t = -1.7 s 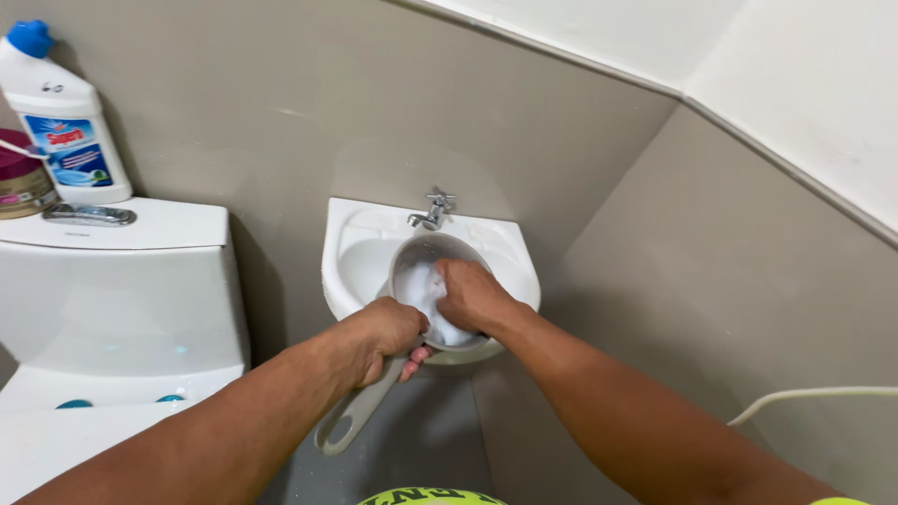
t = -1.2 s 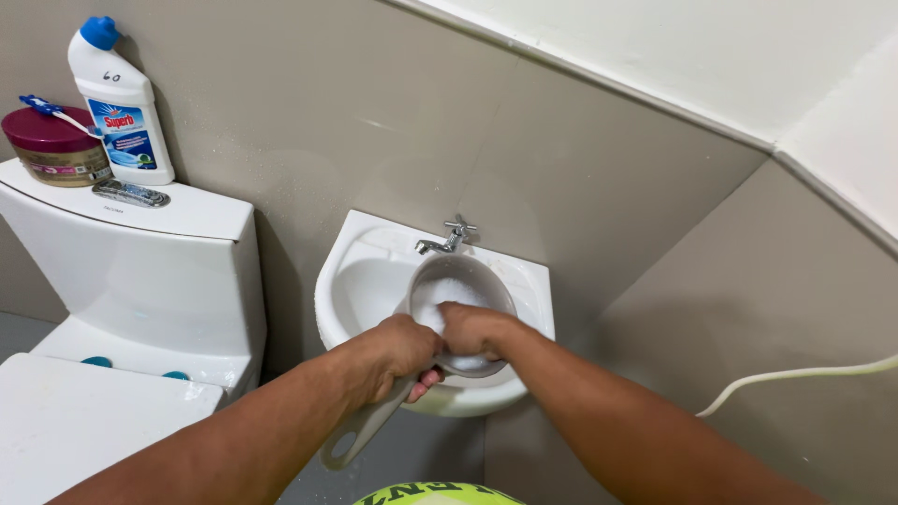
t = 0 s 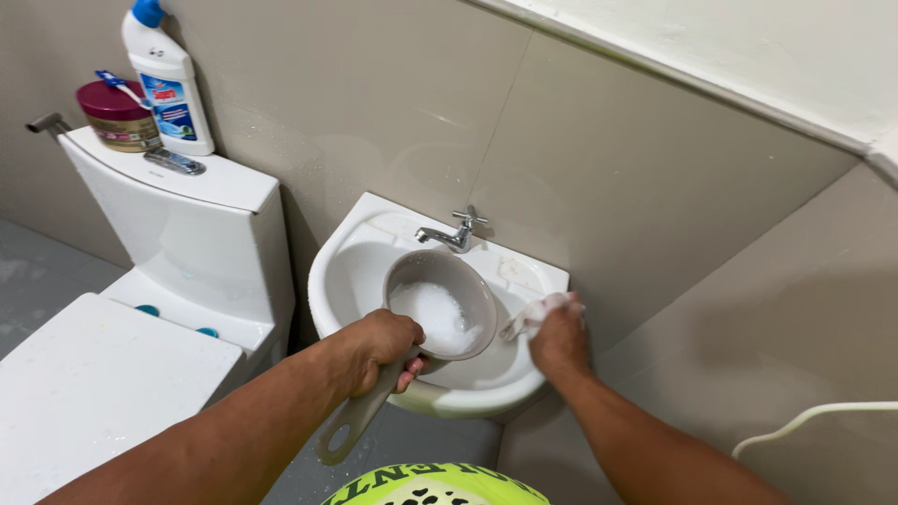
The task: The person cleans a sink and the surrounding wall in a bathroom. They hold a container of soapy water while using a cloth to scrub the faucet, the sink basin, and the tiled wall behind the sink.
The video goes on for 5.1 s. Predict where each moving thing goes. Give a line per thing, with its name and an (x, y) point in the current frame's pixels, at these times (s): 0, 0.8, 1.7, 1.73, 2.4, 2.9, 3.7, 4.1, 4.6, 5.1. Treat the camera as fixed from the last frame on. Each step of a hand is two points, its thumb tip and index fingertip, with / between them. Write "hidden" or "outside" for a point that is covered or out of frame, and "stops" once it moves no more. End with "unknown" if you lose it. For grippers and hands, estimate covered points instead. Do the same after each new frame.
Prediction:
gray plastic water dipper: (432, 314) (415, 307) (412, 312) (413, 312) (425, 324) (462, 324) (412, 304) (407, 311) (404, 314) (400, 308)
white soapy cloth: (539, 314) (524, 274) (514, 267) (506, 266) (520, 261) (465, 323) (510, 280) (490, 272) (527, 279) (508, 273)
left hand: (419, 334)/(423, 351) (403, 331)/(406, 347) (397, 336)/(403, 349) (399, 335)/(404, 349) (414, 342)/(418, 363) (449, 345)/(454, 363) (400, 328)/(405, 346) (397, 333)/(400, 347) (391, 338)/(395, 353) (393, 332)/(396, 345)
right hand: (529, 329)/(550, 298) (531, 293)/(530, 277) (525, 290)/(515, 271) (521, 291)/(509, 271) (523, 269)/(506, 253) (448, 321)/(445, 324) (528, 299)/(508, 279) (499, 281)/(486, 265) (536, 296)/(528, 281) (508, 271)/(511, 268)

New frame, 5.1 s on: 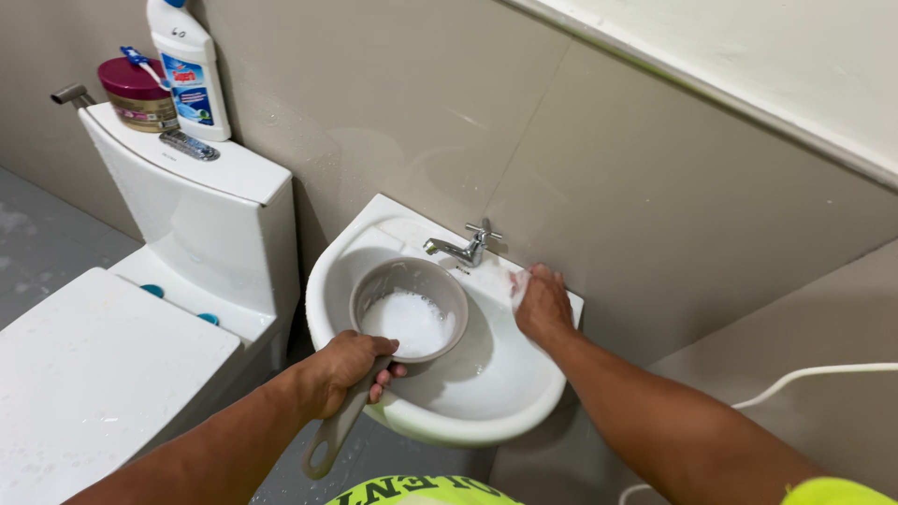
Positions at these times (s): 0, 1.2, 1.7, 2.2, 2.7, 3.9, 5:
gray plastic water dipper: (404, 320) (400, 311) (397, 308) (406, 313) (405, 313) (399, 313) (353, 257)
white soapy cloth: (519, 286) (534, 305) (556, 333) (569, 294) (574, 287) (547, 314) (486, 273)
chrome faucet: (467, 247) (467, 247) (467, 247) (467, 247) (467, 247) (467, 247) (438, 232)
left hand: (395, 345)/(398, 359) (391, 336)/(398, 352) (389, 331)/(396, 349) (398, 336)/(404, 351) (395, 334)/(402, 349) (389, 337)/(395, 352) (339, 283)/(345, 299)
right hand: (519, 285)/(522, 281) (542, 310)/(536, 295) (558, 341)/(546, 333) (566, 300)/(574, 296) (601, 257)/(590, 264) (542, 321)/(560, 295) (484, 279)/(480, 267)

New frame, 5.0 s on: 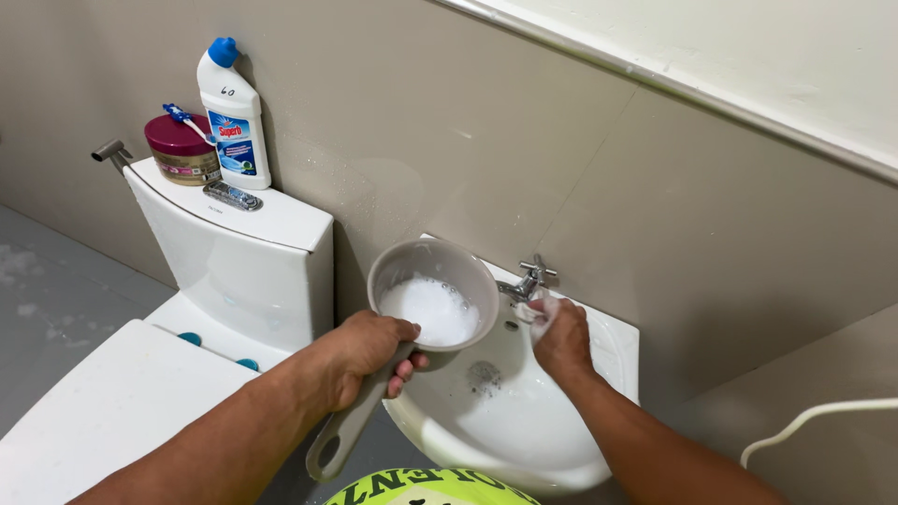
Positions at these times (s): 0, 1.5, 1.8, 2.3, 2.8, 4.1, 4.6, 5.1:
gray plastic water dipper: (427, 304) (436, 312) (449, 318) (449, 306) (427, 298) (429, 296) stops
white soapy cloth: (540, 310) (594, 360) (587, 326) (472, 275) (466, 269) (526, 304) (535, 308) (548, 302)
left hand: (416, 332)/(419, 347) (422, 333)/(423, 352) (433, 337)/(434, 358) (442, 328)/(440, 349) (418, 317)/(420, 339) (414, 315)/(418, 334) stops
right hand: (538, 315)/(533, 304) (589, 315)/(576, 336) (603, 290)/(590, 297) (463, 290)/(470, 272) (460, 236)/(459, 234) (530, 302)/(527, 295) (538, 300)/(541, 290) (542, 297)/(554, 288)

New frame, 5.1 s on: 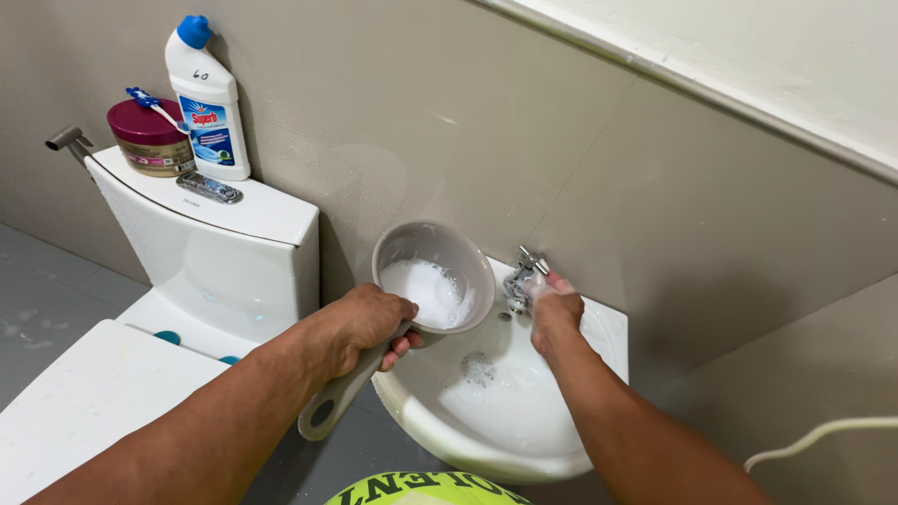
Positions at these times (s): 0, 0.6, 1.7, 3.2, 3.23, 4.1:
gray plastic water dipper: (427, 288) (426, 289) (404, 282) (336, 271) (336, 270) (325, 267)
white soapy cloth: (535, 288) (534, 284) (495, 256) (442, 268) (445, 268) (475, 245)
left hand: (411, 309)/(415, 326) (411, 307)/(412, 327) (390, 303)/(399, 320) (326, 294)/(334, 311) (325, 295)/(335, 312) (313, 293)/(324, 308)
right hand: (529, 284)/(540, 273) (529, 273)/(539, 268) (510, 310)/(498, 299) (421, 288)/(452, 281) (422, 291)/(455, 285) (472, 278)/(483, 246)

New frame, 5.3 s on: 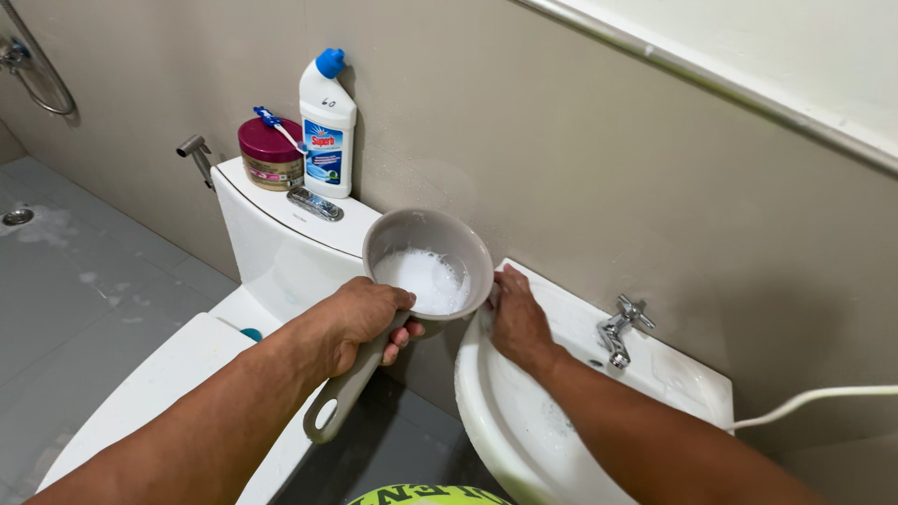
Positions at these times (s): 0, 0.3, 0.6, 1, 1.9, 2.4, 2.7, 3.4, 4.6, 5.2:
gray plastic water dipper: (421, 275) (414, 273) (413, 271) (413, 275) (405, 275) (407, 278) (400, 278) (397, 294) (568, 451) (577, 485)
white soapy cloth: (494, 296) (503, 281) (501, 273) (456, 349) (545, 280) (504, 294) (492, 289) (449, 349) (528, 424) (527, 432)
left hand: (409, 297)/(413, 311) (404, 296)/(408, 311) (401, 294)/(404, 310) (403, 296)/(407, 311) (395, 297)/(400, 313) (395, 302)/(401, 316) (387, 302)/(391, 317) (387, 317)/(391, 332) (551, 491)/outside outside
right hand: (494, 301)/(492, 279) (514, 309)/(499, 280) (499, 297)/(505, 270) (460, 359)/(455, 347) (542, 310)/(545, 296) (506, 319)/(500, 291) (497, 288)/(496, 280) (460, 371)/(457, 363) (566, 470)/(525, 433) (540, 472)/(540, 441)

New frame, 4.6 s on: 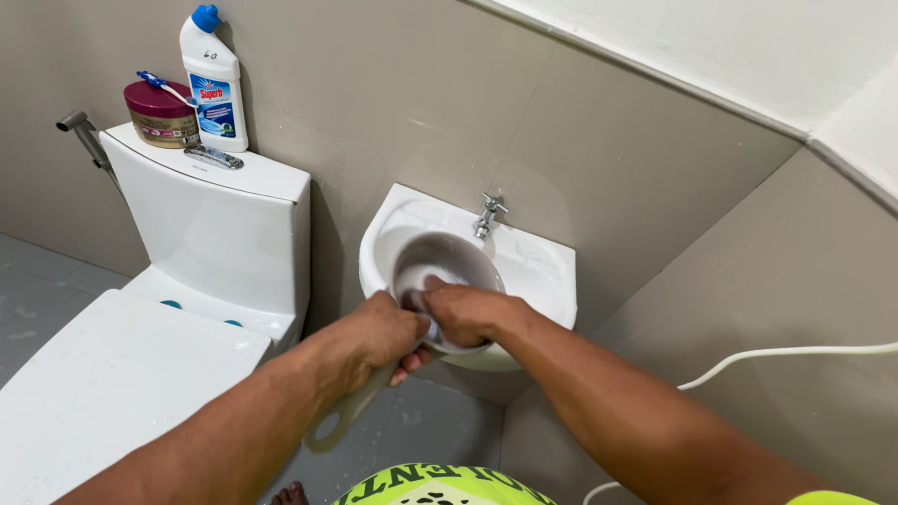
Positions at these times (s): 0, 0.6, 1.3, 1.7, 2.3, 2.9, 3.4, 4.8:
gray plastic water dipper: (435, 295) (442, 314) (300, 228) (287, 218) (282, 216) (287, 210) (303, 205) (285, 207)
white soapy cloth: (418, 302) (422, 314) (432, 318) (440, 318) (409, 291) (496, 276) (471, 266) (375, 261)
left hand: (426, 323)/(423, 343) (427, 341)/(423, 357) (291, 246)/(296, 263) (277, 235)/(282, 252) (268, 235)/(274, 252) (275, 226)/(281, 243) (289, 221)/(294, 237) (274, 222)/(278, 238)
right hand: (449, 326)/(417, 310) (433, 338)/(434, 320) (421, 315)/(436, 313) (430, 316)/(439, 325) (401, 294)/(405, 294) (487, 263)/(494, 270) (459, 260)/(470, 266) (364, 258)/(370, 252)

